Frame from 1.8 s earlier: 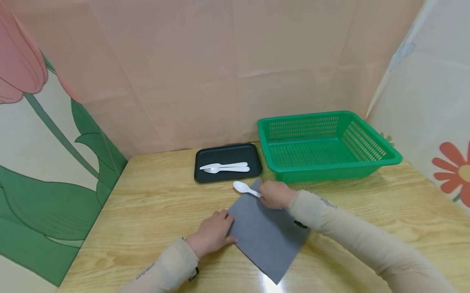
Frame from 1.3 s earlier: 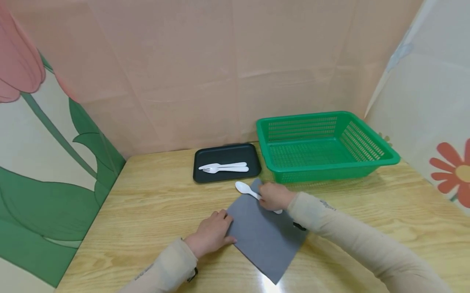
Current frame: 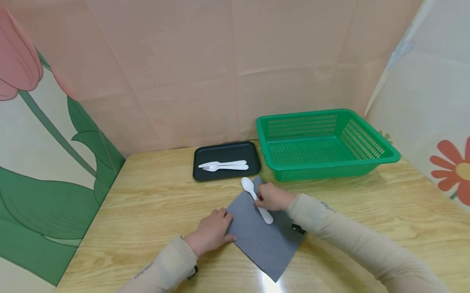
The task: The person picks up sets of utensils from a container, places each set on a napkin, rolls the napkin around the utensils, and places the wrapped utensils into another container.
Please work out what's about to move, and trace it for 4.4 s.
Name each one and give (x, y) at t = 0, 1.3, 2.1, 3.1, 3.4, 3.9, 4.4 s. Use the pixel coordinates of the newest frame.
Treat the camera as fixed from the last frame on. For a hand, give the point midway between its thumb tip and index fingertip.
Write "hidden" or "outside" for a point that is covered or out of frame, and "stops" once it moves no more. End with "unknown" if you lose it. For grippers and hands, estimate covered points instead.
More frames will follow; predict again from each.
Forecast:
right hand: (267, 204) (264, 206) (263, 205) (263, 205) (263, 205) (263, 203) (261, 196)

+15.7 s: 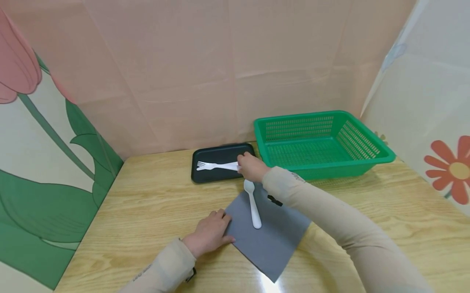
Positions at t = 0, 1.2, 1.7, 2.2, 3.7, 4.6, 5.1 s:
white plastic fork: (222, 166) (220, 174) (223, 175) (227, 177) (238, 183) (244, 186) (247, 187)
right hand: (247, 170) (247, 178) (250, 180) (254, 183) (264, 192) (267, 199) (268, 201)

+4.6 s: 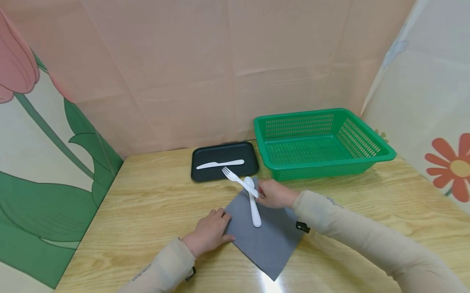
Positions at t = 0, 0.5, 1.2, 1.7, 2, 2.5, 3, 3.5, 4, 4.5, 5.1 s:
white plastic fork: (244, 185) (247, 186) (254, 189) (257, 193) (259, 194) (259, 195) (260, 197) stops
right hand: (267, 198) (268, 200) (270, 207) (273, 210) (272, 213) stops

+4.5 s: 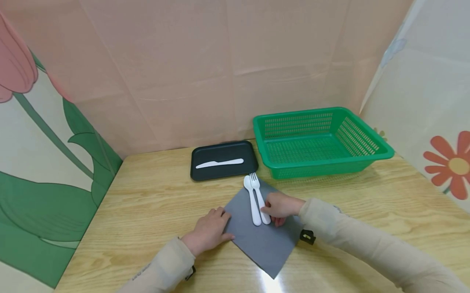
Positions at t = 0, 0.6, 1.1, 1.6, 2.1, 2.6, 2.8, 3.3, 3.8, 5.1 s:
right hand: (273, 214) (274, 213) (272, 213) (271, 211) (271, 211) (272, 210) (272, 210) (270, 208) (268, 206) (258, 190)

